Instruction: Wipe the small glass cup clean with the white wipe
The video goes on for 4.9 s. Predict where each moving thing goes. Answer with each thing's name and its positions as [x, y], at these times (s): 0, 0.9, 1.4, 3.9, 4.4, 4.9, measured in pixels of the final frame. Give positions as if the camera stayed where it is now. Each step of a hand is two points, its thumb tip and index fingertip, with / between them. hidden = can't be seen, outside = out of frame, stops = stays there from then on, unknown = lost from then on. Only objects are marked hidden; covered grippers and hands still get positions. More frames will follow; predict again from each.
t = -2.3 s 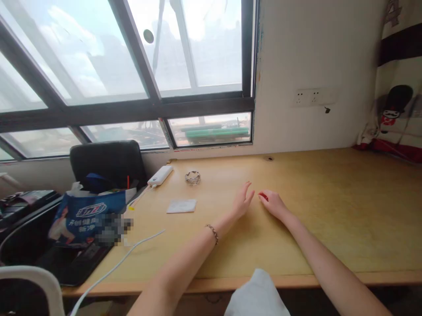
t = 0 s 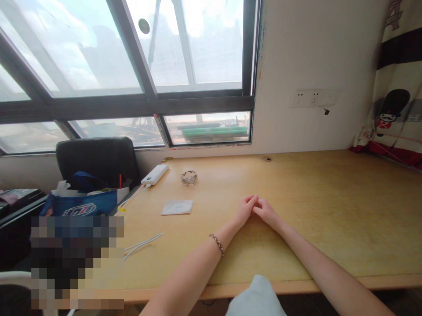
white wipe: [177, 207] [177, 207] [177, 207] [177, 207] [177, 207] [234, 189]
right hand: [252, 210]/[246, 208] [252, 209]/[246, 208] [251, 209]/[246, 208] [264, 206]/[274, 194] [260, 193]/[262, 185] [260, 193]/[260, 188]

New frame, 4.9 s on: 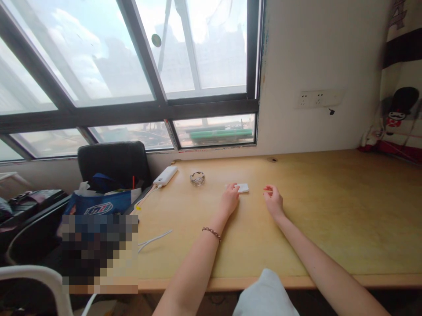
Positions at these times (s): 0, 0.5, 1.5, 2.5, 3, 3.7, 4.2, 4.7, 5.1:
small glass cup: [198, 178] [198, 178] [198, 178] [199, 178] [200, 178] [252, 186] [253, 188] [243, 184] [247, 187]
white wipe: [241, 188] [246, 191] [257, 195] [257, 195] [256, 195] [257, 190] [258, 191] [256, 197] [254, 192]
left hand: [238, 194]/[242, 190] [243, 196]/[243, 199] [247, 191]/[248, 192] unknown
right hand: [266, 192]/[266, 187] [265, 192]/[264, 188] [263, 189]/[262, 189] [262, 193]/[263, 198] [264, 191]/[262, 191] [259, 189]/[257, 181] [260, 187]/[255, 184] [259, 187]/[253, 188] [257, 191]/[255, 187]

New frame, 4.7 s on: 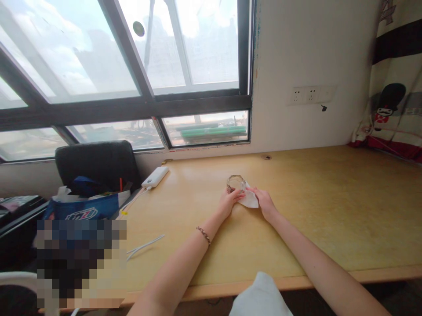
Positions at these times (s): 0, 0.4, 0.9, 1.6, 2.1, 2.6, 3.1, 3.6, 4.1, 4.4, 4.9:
small glass cup: [236, 184] [240, 188] [246, 193] [245, 194] [246, 198] [246, 192] [244, 195] [249, 192] [242, 197] [244, 199] [249, 192]
white wipe: [249, 197] [247, 193] [253, 193] [253, 197] [253, 201] [250, 201] [251, 202] [252, 201] [249, 203] [249, 211] [251, 201]
left hand: [241, 190]/[236, 189] [245, 195]/[239, 189] [250, 200]/[246, 196] [248, 199]/[246, 197] [247, 197]/[245, 200] [248, 195]/[251, 191] [236, 186]/[246, 200] [249, 197]/[252, 198] [237, 190]/[244, 202] [239, 192]/[244, 205] [249, 197]/[251, 196]
right hand: [253, 187]/[246, 188] [251, 190]/[248, 186] [256, 189]/[255, 192] [253, 190]/[253, 196] [252, 193]/[252, 198] [251, 192]/[251, 201] [252, 192]/[252, 197] [255, 189]/[253, 205] [251, 191]/[252, 202] [247, 199]/[248, 205] [256, 188]/[254, 205]

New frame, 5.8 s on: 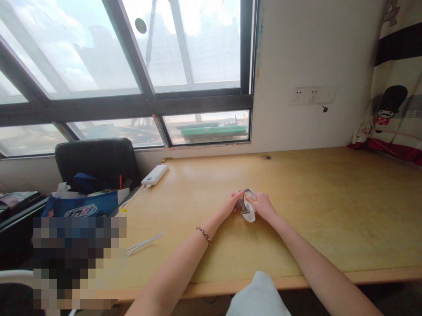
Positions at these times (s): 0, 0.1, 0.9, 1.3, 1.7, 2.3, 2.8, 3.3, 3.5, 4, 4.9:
left hand: [243, 191]/[244, 204] [243, 191]/[245, 204] [242, 194]/[241, 203] [243, 192]/[244, 202] [244, 193]/[246, 198] [247, 197]/[247, 204] [241, 192]/[240, 204] [245, 194]/[245, 202] [245, 195]/[245, 200] [244, 197]/[240, 204] [248, 199]/[250, 192]

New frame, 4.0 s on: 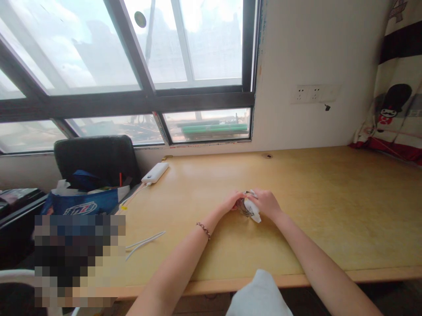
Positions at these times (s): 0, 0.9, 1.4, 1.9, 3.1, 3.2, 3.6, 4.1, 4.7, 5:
small glass cup: [247, 203] [249, 193] [247, 192] [242, 187] [248, 187] [250, 187] [254, 179] [249, 184] [251, 187] [253, 199]
white wipe: [253, 210] [256, 203] [257, 188] [253, 184] [248, 186] [250, 188] [252, 185] [243, 189] stops
left hand: [246, 195]/[241, 202] [250, 198]/[251, 190] [245, 192]/[248, 193] [242, 189]/[245, 188] [249, 198]/[246, 183] [250, 198]/[247, 183] [248, 192]/[249, 187] [249, 193]/[250, 188] [240, 184]/[250, 185] [243, 187]/[251, 191]
right hand: [249, 195]/[253, 198] [254, 188]/[255, 194] [262, 189]/[256, 184] [245, 199]/[241, 191] [248, 190]/[243, 189] [251, 188]/[247, 187] [263, 180]/[264, 178] [261, 182]/[250, 182] [260, 184]/[253, 182] [258, 191]/[249, 185]

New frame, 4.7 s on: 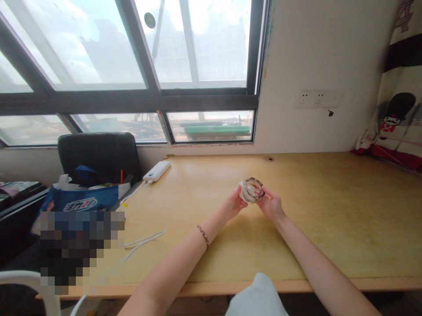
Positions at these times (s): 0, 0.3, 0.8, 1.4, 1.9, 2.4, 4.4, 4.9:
small glass cup: [253, 190] [254, 202] [252, 201] [255, 187] [242, 195] [243, 200] [250, 188] [247, 198]
white wipe: [244, 192] [245, 194] [244, 190] [244, 190] [237, 185] hidden [254, 193] [247, 190]
left hand: [242, 186]/[251, 187] [245, 190]/[252, 193] [245, 189]/[251, 192] [245, 189]/[250, 192] [236, 182]/[239, 190] unknown
right hand: [262, 187]/[254, 185] [260, 194]/[251, 188] [259, 194]/[255, 184] [265, 183]/[259, 181] [250, 192]/[244, 198] [250, 192]/[247, 202] [256, 189]/[255, 195] [250, 199]/[245, 204]

